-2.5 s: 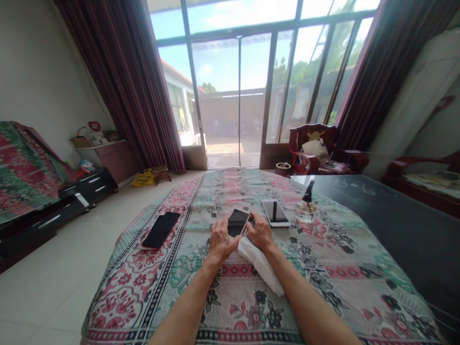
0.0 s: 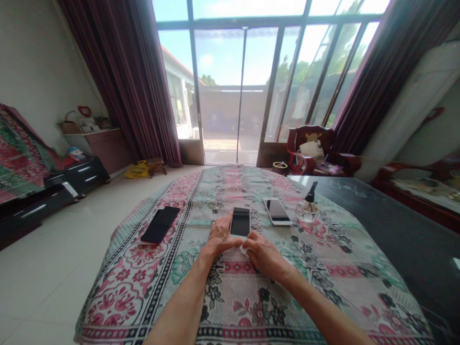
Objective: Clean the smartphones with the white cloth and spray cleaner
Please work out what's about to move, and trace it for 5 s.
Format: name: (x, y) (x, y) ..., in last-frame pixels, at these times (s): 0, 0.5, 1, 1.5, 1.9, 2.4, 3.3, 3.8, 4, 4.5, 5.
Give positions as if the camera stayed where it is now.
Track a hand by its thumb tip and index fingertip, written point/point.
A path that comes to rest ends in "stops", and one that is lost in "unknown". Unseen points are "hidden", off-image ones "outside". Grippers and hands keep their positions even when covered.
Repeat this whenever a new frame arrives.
white cloth: (246, 249) (237, 232) (237, 216) (236, 217) (237, 227) (235, 209) (235, 210) (235, 211) (234, 217) (234, 225) (234, 208)
left hand: (240, 240)/(235, 214) (238, 240)/(235, 220) (240, 241)/(236, 221) (240, 243)/(235, 222) (240, 242)/(235, 222) (241, 243)/(235, 224) (232, 240)/(233, 229) stops
right hand: (251, 251)/(243, 252) (237, 230)/(233, 233) (238, 215)/(234, 218) (237, 216)/(233, 219) (238, 228)/(234, 229) (235, 207)/(235, 211) (235, 218)/(231, 221) (235, 208)/(235, 213) (235, 216)/(233, 219) (235, 225)/(232, 228) (235, 205)/(234, 210)

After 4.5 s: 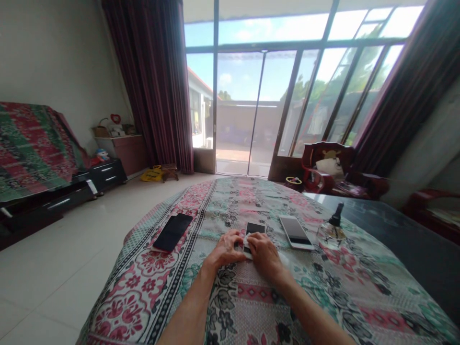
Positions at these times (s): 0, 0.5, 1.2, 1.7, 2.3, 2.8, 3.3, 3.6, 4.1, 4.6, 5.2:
white cloth: (248, 241) (248, 223) (250, 245) (283, 237) (285, 243) (275, 237) (287, 240) (293, 254) (264, 253) (285, 239) (291, 262)
right hand: (249, 242)/(245, 245) (249, 220)/(248, 225) (253, 249)/(247, 250) (260, 220)/(258, 225) (260, 222)/(258, 226) (250, 222)/(248, 225) (262, 226)/(257, 226) (264, 239)/(258, 240) (266, 257)/(259, 260) (259, 224)/(258, 228) (257, 255)/(248, 253)

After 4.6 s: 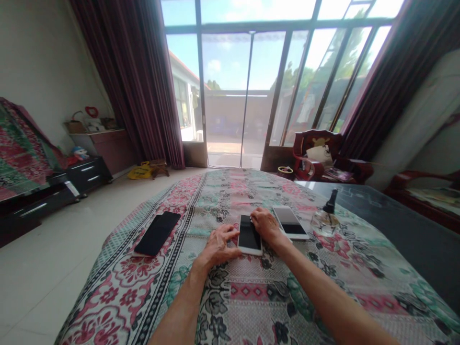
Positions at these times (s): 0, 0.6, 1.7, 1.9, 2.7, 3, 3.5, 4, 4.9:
white cloth: (280, 230) (287, 255) (283, 251) (286, 260) (273, 233) (280, 248) (280, 255) (303, 256) (254, 224)
right hand: (252, 217)/(252, 221) (250, 250)/(241, 249) (245, 244)/(236, 245) (248, 256)/(238, 258) (242, 222)/(236, 225) (242, 240)/(235, 242) (245, 250)/(236, 254) (263, 239)/(257, 242) (255, 224)/(251, 225)

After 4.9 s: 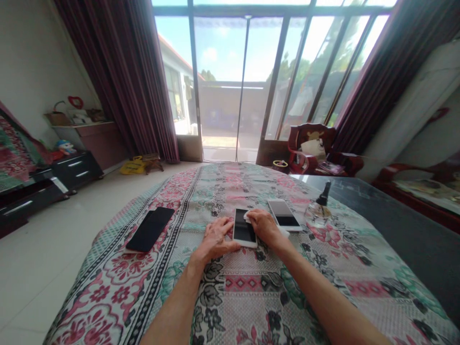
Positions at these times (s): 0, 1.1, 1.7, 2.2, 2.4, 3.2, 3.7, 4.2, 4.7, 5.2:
white cloth: (249, 218) (268, 226) (274, 225) (267, 225) (267, 227) (274, 239) (270, 228) (275, 243) (261, 238) (255, 230)
left hand: (239, 246)/(237, 225) (239, 246)/(236, 224) (239, 245)/(237, 226) (240, 246)/(236, 224) (241, 247)/(236, 224) (237, 246)/(234, 227) (227, 234)/(233, 228) (227, 240)/(234, 227) (233, 247)/(235, 227) (234, 247)/(235, 227)
right hand: (250, 217)/(245, 219) (238, 213)/(236, 216) (249, 209)/(246, 211) (238, 213)/(234, 215) (240, 211)/(236, 214) (238, 227)/(234, 229) (239, 218)/(234, 219) (241, 245)/(233, 245) (264, 232)/(258, 233) (258, 228)/(255, 226)

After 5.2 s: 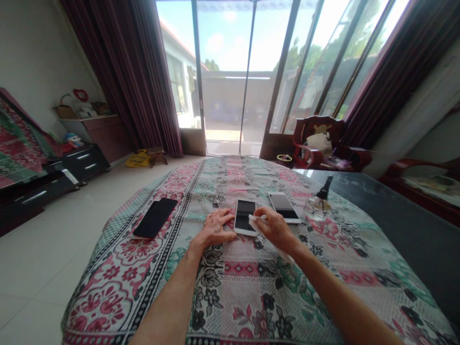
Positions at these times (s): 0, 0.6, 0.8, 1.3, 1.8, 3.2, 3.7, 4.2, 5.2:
white cloth: (254, 220) (251, 223) (252, 222) (252, 223) (251, 221) (250, 199) (255, 201) (250, 206) (242, 213)
left hand: (233, 236)/(235, 218) (234, 234)/(237, 216) (235, 234)/(237, 215) (237, 238)/(237, 214) (238, 238)/(238, 209) stops
right hand: (257, 219)/(255, 217) (255, 220)/(253, 222) (252, 222)/(252, 226) (254, 225)/(252, 230) (254, 224)/(252, 229) (249, 199)/(247, 203) (254, 198)/(252, 202) (251, 207)/(252, 212) (245, 212)/(244, 215)

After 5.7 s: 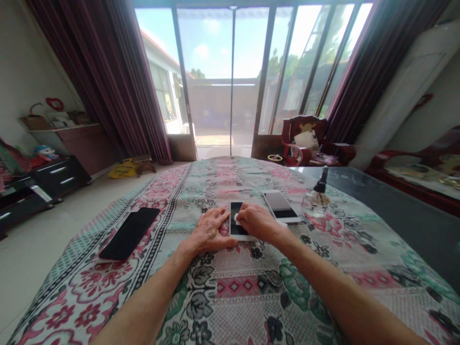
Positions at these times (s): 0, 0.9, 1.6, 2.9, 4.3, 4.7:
white cloth: (238, 218) (243, 226) (254, 221) (266, 219) (276, 215) (272, 214)
left hand: (234, 243)/(231, 213) (233, 244)/(231, 213) (235, 243)/(231, 213) (237, 240)/(231, 213) (227, 234)/(227, 205) (228, 235)/(225, 203)
right hand: (240, 220)/(239, 226) (250, 226)/(246, 230) (261, 223)/(254, 227) (267, 215)/(262, 220) (244, 206)/(238, 209) (241, 212)/(235, 212)

